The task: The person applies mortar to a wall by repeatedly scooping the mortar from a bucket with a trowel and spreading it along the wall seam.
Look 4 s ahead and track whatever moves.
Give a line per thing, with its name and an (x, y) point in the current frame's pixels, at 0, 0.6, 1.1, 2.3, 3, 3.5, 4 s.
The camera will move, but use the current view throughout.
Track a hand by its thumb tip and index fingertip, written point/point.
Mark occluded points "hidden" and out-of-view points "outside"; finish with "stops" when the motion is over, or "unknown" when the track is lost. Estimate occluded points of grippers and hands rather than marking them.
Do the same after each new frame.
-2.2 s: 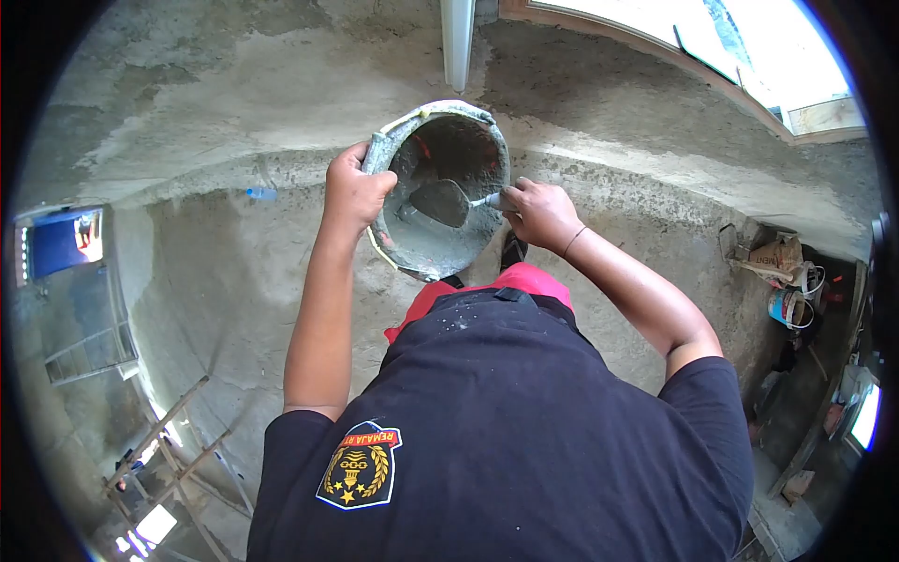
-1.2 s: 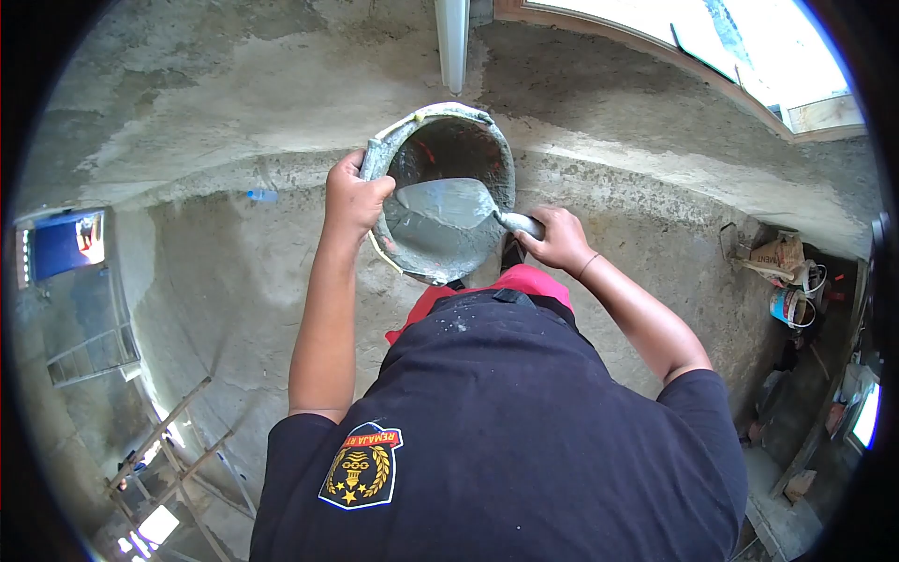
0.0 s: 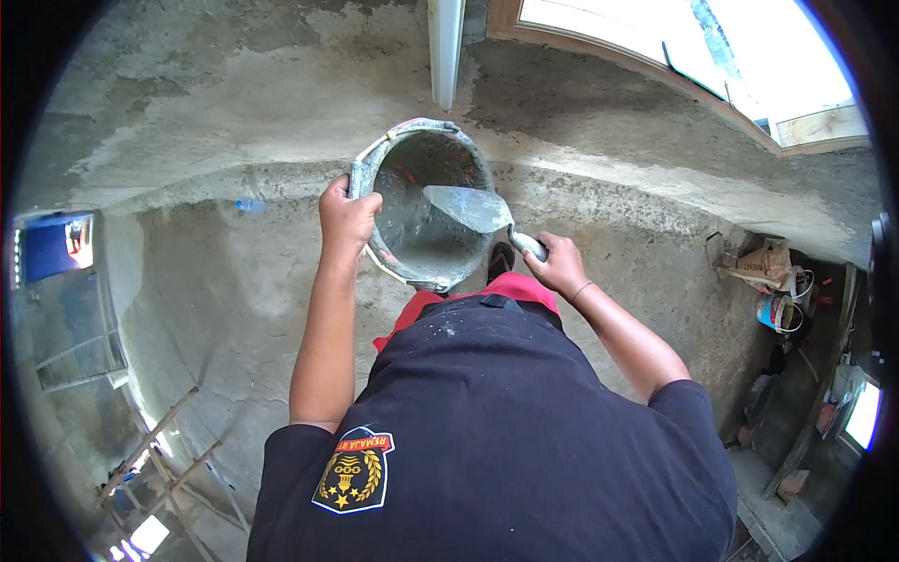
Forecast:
metal trowel: (486, 214) (483, 213) (481, 210) (511, 195) (510, 134) (520, 133) (522, 134)
left hand: (374, 200)/(372, 189) (376, 198)/(373, 191) (374, 200)/(373, 191) (388, 201)/(384, 195) (399, 217)/(396, 214) (404, 226)/(400, 221) (408, 224)/(404, 223)
right hand: (527, 254)/(534, 243) (526, 248)/(534, 242) (523, 248)/(532, 241) (543, 239)/(553, 230) (531, 159)/(546, 159) (533, 154)/(532, 144) (533, 152)/(533, 140)

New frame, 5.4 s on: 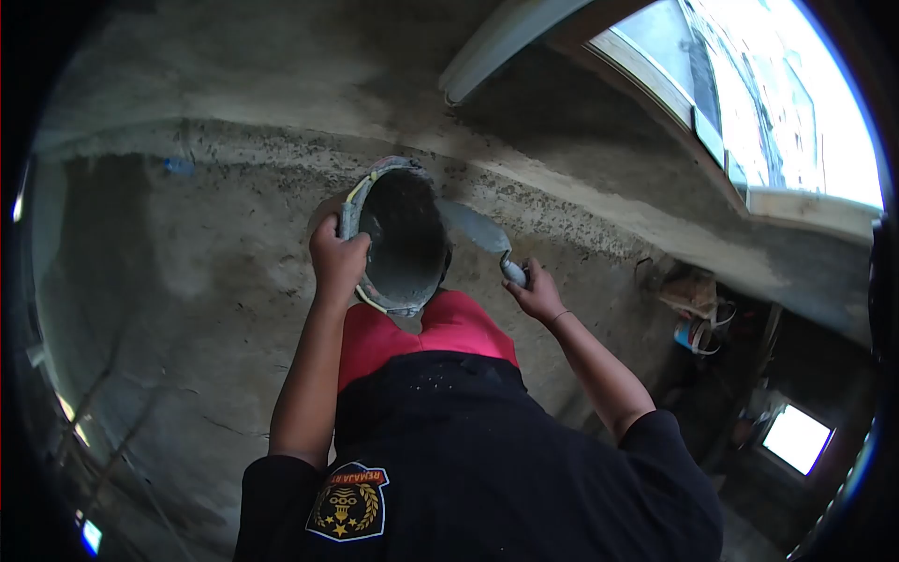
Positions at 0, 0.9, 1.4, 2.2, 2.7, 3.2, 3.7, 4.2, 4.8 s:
mortar-coated bucket: (393, 236) (377, 244) (363, 244) (388, 240) (405, 203) (400, 202) (380, 193) (380, 186) (375, 187)
metal trowel: (486, 235) (420, 250) (427, 244) (453, 216) (400, 210) (398, 201) (391, 194) (388, 183) (410, 136)
left hand: (358, 233)/(354, 227) (336, 219)/(342, 204) (328, 210)/(338, 193) (345, 185)/(364, 166) (339, 134)/(369, 104) (322, 131)/(356, 93) (299, 134)/(321, 100) stops
right hand: (506, 277)/(521, 266) (460, 288)/(466, 274) (477, 274)/(475, 264) (489, 275)/(502, 261) (452, 265)/(447, 231) (465, 251)/(453, 218) (463, 237)/(457, 219) (442, 247)/(438, 214) (429, 216)/(435, 182)

